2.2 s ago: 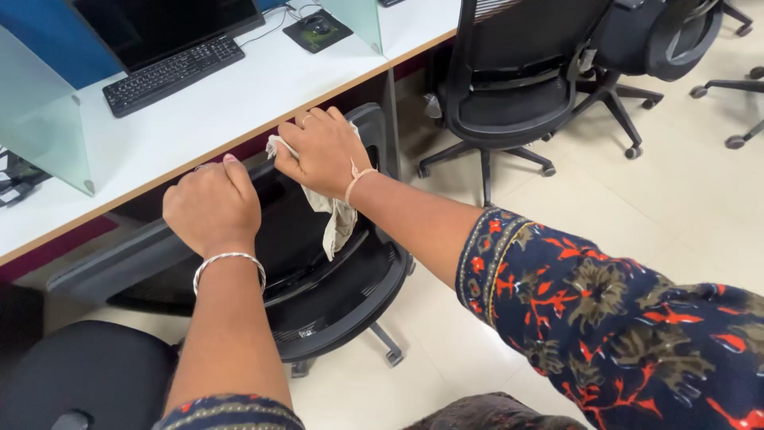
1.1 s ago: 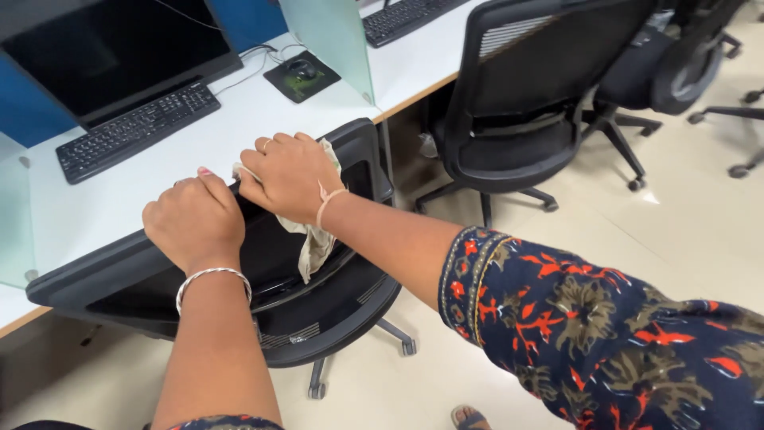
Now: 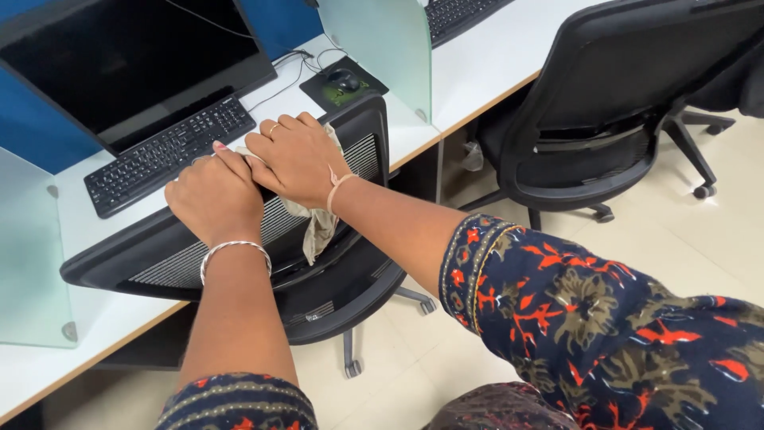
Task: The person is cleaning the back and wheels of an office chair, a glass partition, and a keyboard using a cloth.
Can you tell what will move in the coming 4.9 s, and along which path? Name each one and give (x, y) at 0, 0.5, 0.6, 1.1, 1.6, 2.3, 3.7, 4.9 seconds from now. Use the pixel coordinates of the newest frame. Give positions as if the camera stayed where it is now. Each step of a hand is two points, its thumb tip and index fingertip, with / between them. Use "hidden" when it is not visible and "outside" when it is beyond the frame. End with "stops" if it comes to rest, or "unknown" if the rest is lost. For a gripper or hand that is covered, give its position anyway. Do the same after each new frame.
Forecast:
black mesh-back office chair: (281, 245) (292, 236) (295, 235) (305, 226) (301, 226) (322, 242) (317, 225) (324, 218)
off-white cleaning cloth: (313, 203) (336, 190) (345, 180) (358, 166) (337, 183) (357, 176) (230, 228) (279, 236)
left hand: (219, 146)/(229, 184) (225, 146)/(232, 185) (227, 148)/(235, 186) (228, 150)/(237, 187) (228, 146)/(235, 186) (285, 128)/(280, 170) (140, 189)/(153, 187) (163, 208)/(181, 215)
right hand: (255, 160)/(264, 155) (282, 162)/(284, 142) (300, 147)/(301, 132) (328, 132)/(324, 114) (303, 144)/(300, 126) (335, 125)/(337, 111) (169, 247)/(161, 230) (245, 271)/(222, 267)

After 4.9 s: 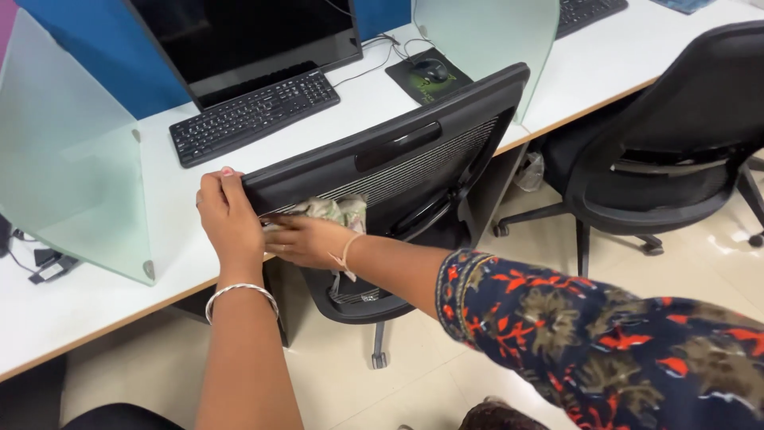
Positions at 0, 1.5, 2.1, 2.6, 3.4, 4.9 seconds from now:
black mesh-back office chair: (388, 209) (385, 205) (361, 216) (343, 235) (354, 235) (347, 252)
off-white cleaning cloth: (332, 221) (284, 247) (252, 212) (343, 185) (408, 200) (344, 217)
left hand: (228, 173)/(241, 183) (194, 235)/(232, 220) (144, 202)/(179, 180) (263, 163)/(264, 154) (313, 134)/(313, 179) (297, 257)/(295, 217)
right hand: (293, 252)/(269, 245) (286, 254)/(258, 246) (212, 219)/(181, 189) (326, 180)/(288, 156) (410, 148)/(386, 108) (305, 236)/(289, 217)

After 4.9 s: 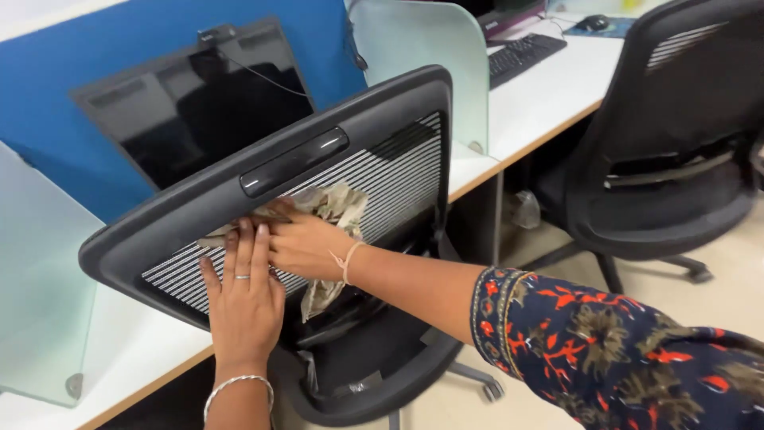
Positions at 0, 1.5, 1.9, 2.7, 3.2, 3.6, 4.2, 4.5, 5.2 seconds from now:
black mesh-back office chair: (322, 257) (295, 253) (303, 241) (295, 229) (303, 245) (304, 247) (308, 267) (318, 252) (317, 245)
off-white cleaning cloth: (316, 227) (289, 206) (272, 185) (266, 220) (285, 200) (289, 222) (346, 200) (354, 187) (377, 193)
left hand: (269, 272)/(259, 224) (196, 270)/(172, 207) (161, 281)/(187, 205) (194, 247)/(157, 220) (222, 262)/(165, 227) (235, 265)/(169, 229) (300, 241)/(243, 156) (303, 234)/(245, 148) (301, 235)/(247, 155)
right hand: (277, 254)/(257, 237) (256, 214)/(209, 208) (232, 177)/(180, 159) (230, 250)/(196, 245) (262, 213)/(231, 177) (261, 230)/(225, 218) (331, 184)/(305, 158) (335, 177)/(307, 158) (370, 168)/(374, 125)

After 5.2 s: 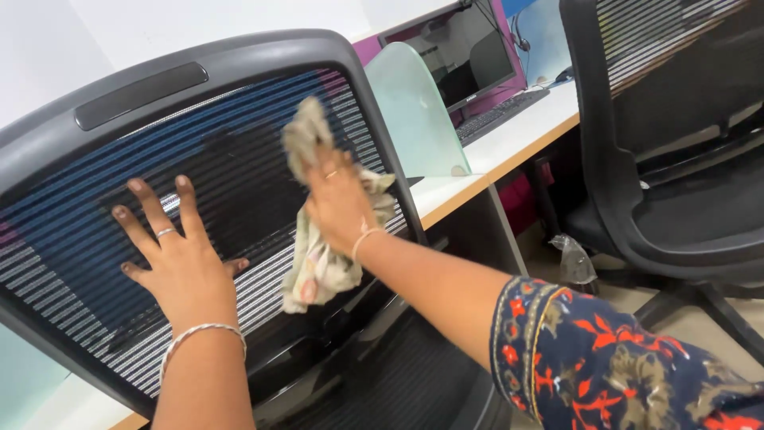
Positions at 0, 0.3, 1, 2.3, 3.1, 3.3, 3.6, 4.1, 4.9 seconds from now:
black mesh-back office chair: (263, 275) (252, 272) (243, 274) (247, 263) (235, 274) (236, 280) (232, 277) (225, 271) (220, 269)
off-white cleaning cloth: (325, 215) (305, 266) (297, 274) (259, 280) (236, 229) (238, 239) (271, 194) (299, 174) (329, 228)
left hand: (248, 267)/(178, 177) (249, 277)/(189, 191) (239, 330)/(195, 238) (238, 350)/(200, 270) (217, 300)/(148, 230) (220, 298)/(147, 225) (263, 294)/(200, 222) (283, 234)/(246, 139) (295, 290)/(263, 226)
right hand: (313, 189)/(308, 146) (284, 259)/(248, 244) (271, 288)/(256, 284) (297, 304)/(246, 295) (238, 258)/(183, 259) (247, 261)/(207, 271) (289, 220)/(266, 193) (304, 204)/(285, 153) (329, 261)/(321, 217)

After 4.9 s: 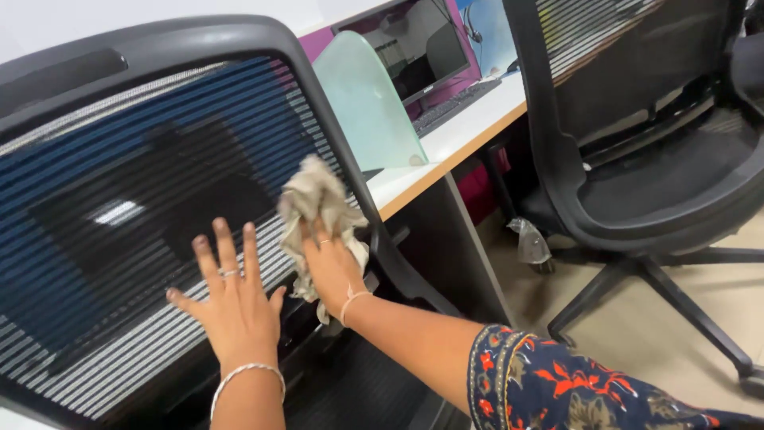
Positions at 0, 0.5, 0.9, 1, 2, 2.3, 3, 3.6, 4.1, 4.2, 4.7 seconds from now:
black mesh-back office chair: (203, 275) (203, 254) (212, 273) (205, 276) (276, 254) (273, 260) (262, 268) (253, 279) (267, 272) stops
off-white cleaning cloth: (318, 227) (254, 262) (256, 276) (241, 274) (143, 345) (209, 348) (240, 357) (272, 337) (282, 345) (288, 337) (282, 360)
left hand: (285, 293)/(249, 226) (238, 305)/(186, 274) (227, 314)/(196, 271) (221, 325)/(196, 285) (136, 393)/(158, 365) (118, 400)/(151, 365) (168, 364)/(156, 360) (215, 352)/(192, 335) (218, 341)/(205, 345) (217, 340)/(204, 351) (223, 335)/(203, 350)
right hand: (319, 261)/(309, 215) (277, 284)/(245, 286) (254, 301)/(240, 300) (250, 296)/(243, 296) (155, 374)/(139, 377) (201, 395)/(192, 394) (217, 413)/(186, 403) (269, 349)/(240, 350) (269, 358)/(246, 352) (287, 346)/(257, 334) (248, 361)/(236, 338)

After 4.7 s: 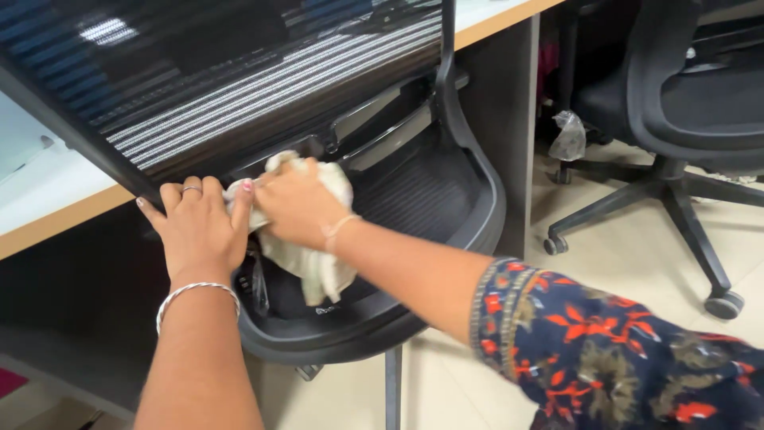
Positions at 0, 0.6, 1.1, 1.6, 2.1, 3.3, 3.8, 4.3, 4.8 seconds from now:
black mesh-back office chair: (298, 125) (287, 131) (283, 126) (282, 121) (279, 119) (270, 125) (276, 119) (283, 110) (281, 112)
off-white cleaning cloth: (304, 227) (289, 228) (297, 208) (344, 201) (310, 212) (407, 172) (375, 166) (381, 166) (358, 171)
left hand: (243, 184)/(216, 196) (236, 191)/(205, 204) (237, 182)/(207, 205) (230, 181)/(204, 187) (226, 177)/(202, 186) (316, 158)/(288, 137) (325, 156)/(297, 133) (322, 152)/(294, 117) (313, 150)/(300, 125)
right hand: (266, 220)/(255, 191) (241, 233)/(236, 204) (252, 229)/(243, 186) (313, 199)/(302, 161) (283, 223)/(259, 176) (374, 155)/(372, 121) (374, 142)/(369, 107) (367, 147)/(371, 98) (332, 159)/(347, 118)

